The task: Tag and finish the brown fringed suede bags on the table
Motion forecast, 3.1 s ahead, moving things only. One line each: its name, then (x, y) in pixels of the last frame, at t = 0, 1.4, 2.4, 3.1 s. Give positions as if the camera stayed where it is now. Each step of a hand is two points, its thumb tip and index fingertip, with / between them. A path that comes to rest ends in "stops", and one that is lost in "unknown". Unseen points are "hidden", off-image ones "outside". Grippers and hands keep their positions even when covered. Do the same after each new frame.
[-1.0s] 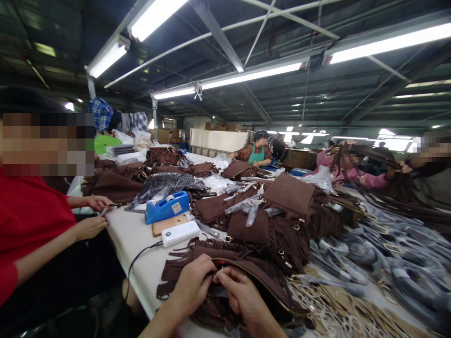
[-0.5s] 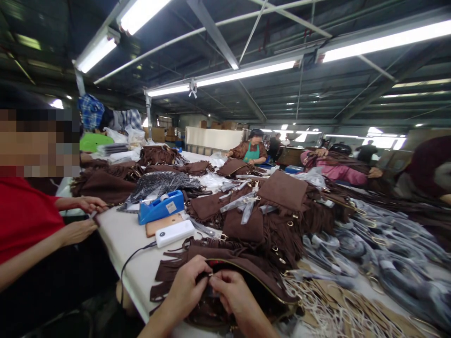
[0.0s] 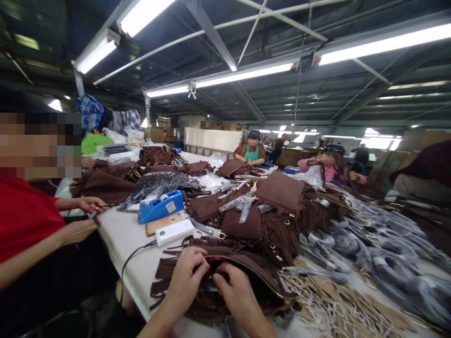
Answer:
brown fringed suede bag: (222, 284) (213, 274) stops
left hand: (207, 263)/(207, 273) (229, 276)/(221, 292) (218, 279)/(214, 276) (217, 282)/(213, 278)
right hand: (214, 276)/(215, 282) (225, 259)/(220, 259) (218, 276)/(219, 290) (219, 280)/(221, 294)

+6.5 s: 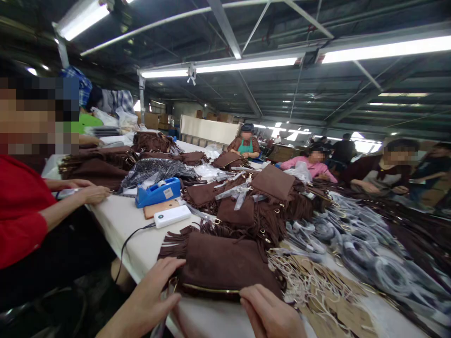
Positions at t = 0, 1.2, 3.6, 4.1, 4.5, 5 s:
brown fringed suede bag: (222, 268) (228, 270) hidden hidden hidden (223, 280)
kraft paper hang tag with string: hidden hidden hidden hidden (393, 292) (312, 263)
left hand: (172, 294)/(188, 265) outside unknown
right hand: (251, 302)/(242, 304) (300, 308)/(302, 325) outside (356, 315)/(349, 305) (388, 279)/(386, 288) (308, 251)/(306, 258)

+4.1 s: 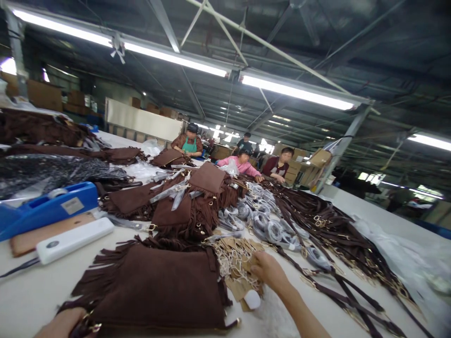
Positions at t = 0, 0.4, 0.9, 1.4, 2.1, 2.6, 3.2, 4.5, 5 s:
brown fringed suede bag: hidden hidden (135, 306) (135, 306) (142, 291) (139, 290) (135, 287) (138, 293) (137, 293)
kraft paper hang tag with string: hidden (270, 246) (224, 247) (163, 286) outside (124, 330) outside outside outside
right hand: (256, 270)/(253, 265) (268, 239)/(267, 245) (219, 239)/(220, 245) (185, 281)/(178, 263) (112, 318)/(117, 331) (104, 291)/(106, 303) (88, 305)/(98, 306) (81, 323)/(87, 330) (82, 325)/(84, 334)

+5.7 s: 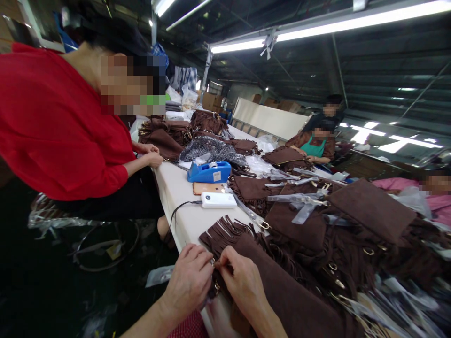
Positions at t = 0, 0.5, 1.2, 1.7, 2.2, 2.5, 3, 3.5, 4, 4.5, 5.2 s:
kraft paper hang tag with string: (240, 320) (249, 319) (235, 313) (225, 304) (230, 296) (229, 295) (229, 296) (228, 297) (224, 295) (242, 280) (217, 254)
left hand: (208, 269)/(214, 274) (212, 247)/(216, 256) (198, 247)/(200, 254) (194, 248)/(194, 257) (218, 241)/(221, 249) (211, 256)/(214, 265) (211, 254)/(214, 265) (212, 254)/(214, 263) (214, 253)/(209, 256) (212, 246)/(206, 247) (210, 255)/(210, 250)
right hand: (224, 264)/(220, 267) (233, 267)/(224, 256) (223, 263)/(214, 263) (221, 266)/(212, 260) (222, 251)/(220, 261) (220, 250)/(220, 261) (219, 250)/(221, 262) (219, 250)/(219, 260) (222, 251)/(220, 255) (231, 260)/(232, 257) (220, 251)/(212, 255)

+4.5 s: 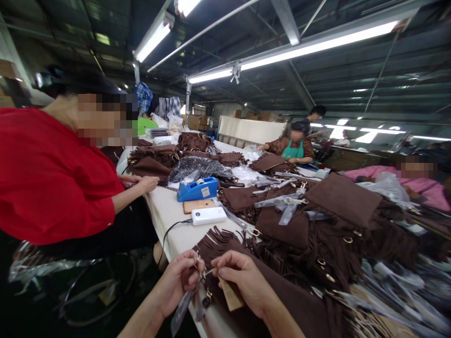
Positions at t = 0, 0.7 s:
kraft paper hang tag with string: (230, 291) (207, 270)
left hand: (199, 262)/(196, 265) (199, 272)/(200, 267)
right hand: (218, 273)/(219, 270) (210, 266)/(202, 272)

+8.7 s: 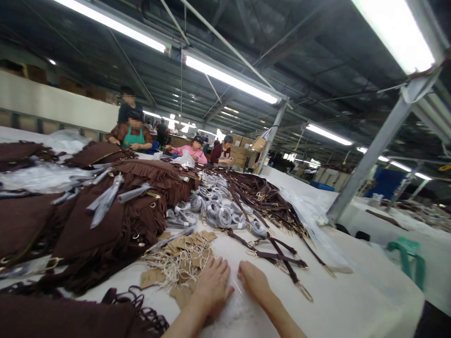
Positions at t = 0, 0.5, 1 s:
right hand: (243, 274)/(239, 275) (233, 270)/(236, 269) (239, 274)/(231, 264)

